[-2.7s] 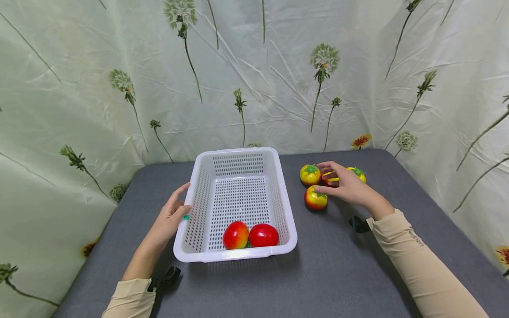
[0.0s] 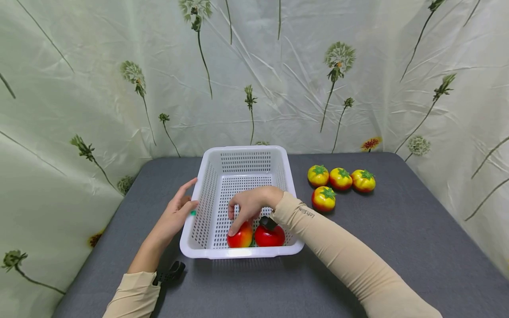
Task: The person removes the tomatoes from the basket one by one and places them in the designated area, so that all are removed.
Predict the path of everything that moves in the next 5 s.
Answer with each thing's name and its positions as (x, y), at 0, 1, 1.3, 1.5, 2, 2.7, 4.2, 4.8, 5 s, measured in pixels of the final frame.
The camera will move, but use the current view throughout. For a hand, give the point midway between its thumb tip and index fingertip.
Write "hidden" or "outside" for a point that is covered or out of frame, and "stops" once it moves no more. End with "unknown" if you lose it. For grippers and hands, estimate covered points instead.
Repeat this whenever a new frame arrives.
red and yellow tomato: (240, 236) (236, 218) (245, 219) (248, 218) (247, 214) (243, 206) (260, 182) (279, 177) (285, 178)
right hand: (229, 228) (224, 208) (229, 215) (236, 218) (238, 217) (235, 207) (258, 181) (278, 177) (284, 178)

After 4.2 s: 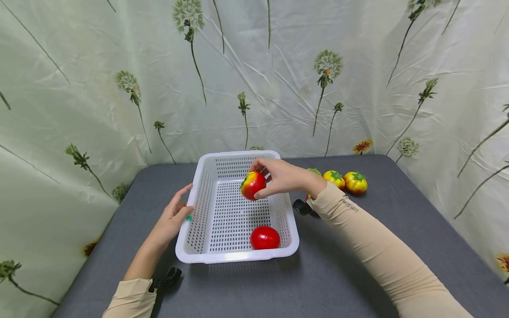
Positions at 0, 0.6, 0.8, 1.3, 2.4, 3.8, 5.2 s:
red and yellow tomato: (254, 185) (273, 181) (279, 181) (294, 181) (329, 189) (349, 202) (346, 204)
right hand: (252, 185) (272, 181) (277, 181) (294, 181) (332, 189) (353, 202) (351, 204)

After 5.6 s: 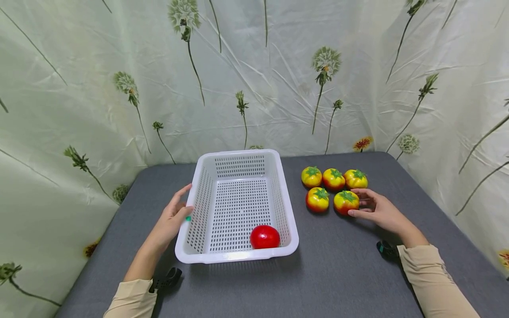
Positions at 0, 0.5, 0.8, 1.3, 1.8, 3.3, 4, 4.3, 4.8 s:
red and yellow tomato: (265, 238) (265, 238) (265, 238) (265, 238) (265, 238) (265, 238) (259, 235) (253, 230) (242, 217)
right hand: (350, 201) (349, 201) (348, 200) (353, 197) (347, 180) (255, 224) (255, 230) (249, 225) (237, 213)

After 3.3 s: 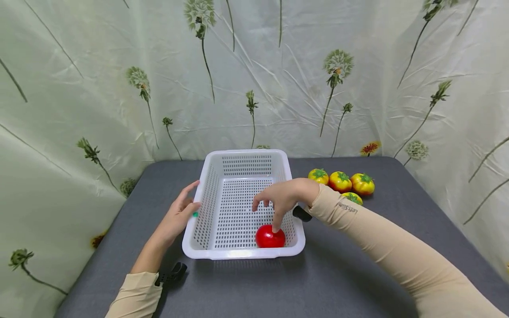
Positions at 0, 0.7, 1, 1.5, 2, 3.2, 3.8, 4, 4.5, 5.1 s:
red and yellow tomato: (270, 237) (265, 235) (258, 229) (248, 216) (247, 215) (245, 209) (243, 200) (245, 198) (248, 195) (252, 193)
right hand: (261, 223) (260, 229) (255, 224) (243, 212) (239, 212) (239, 213) (238, 203) (239, 200) (242, 196) (247, 195)

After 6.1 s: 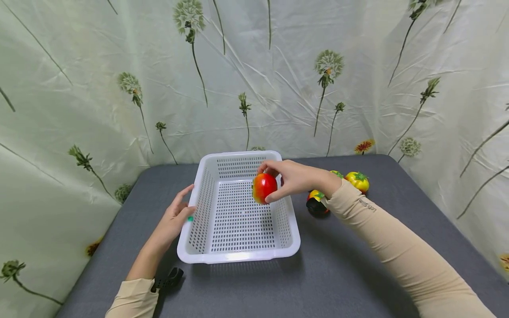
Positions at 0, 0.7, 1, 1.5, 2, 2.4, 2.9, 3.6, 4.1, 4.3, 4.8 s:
red and yellow tomato: (265, 188) (282, 186) (290, 185) (312, 181) (334, 184) (354, 192) (366, 200) (373, 201) (373, 204) stops
right hand: (260, 188) (279, 186) (289, 185) (311, 181) (333, 184) (355, 191) (368, 200) (376, 200) (374, 202) stops

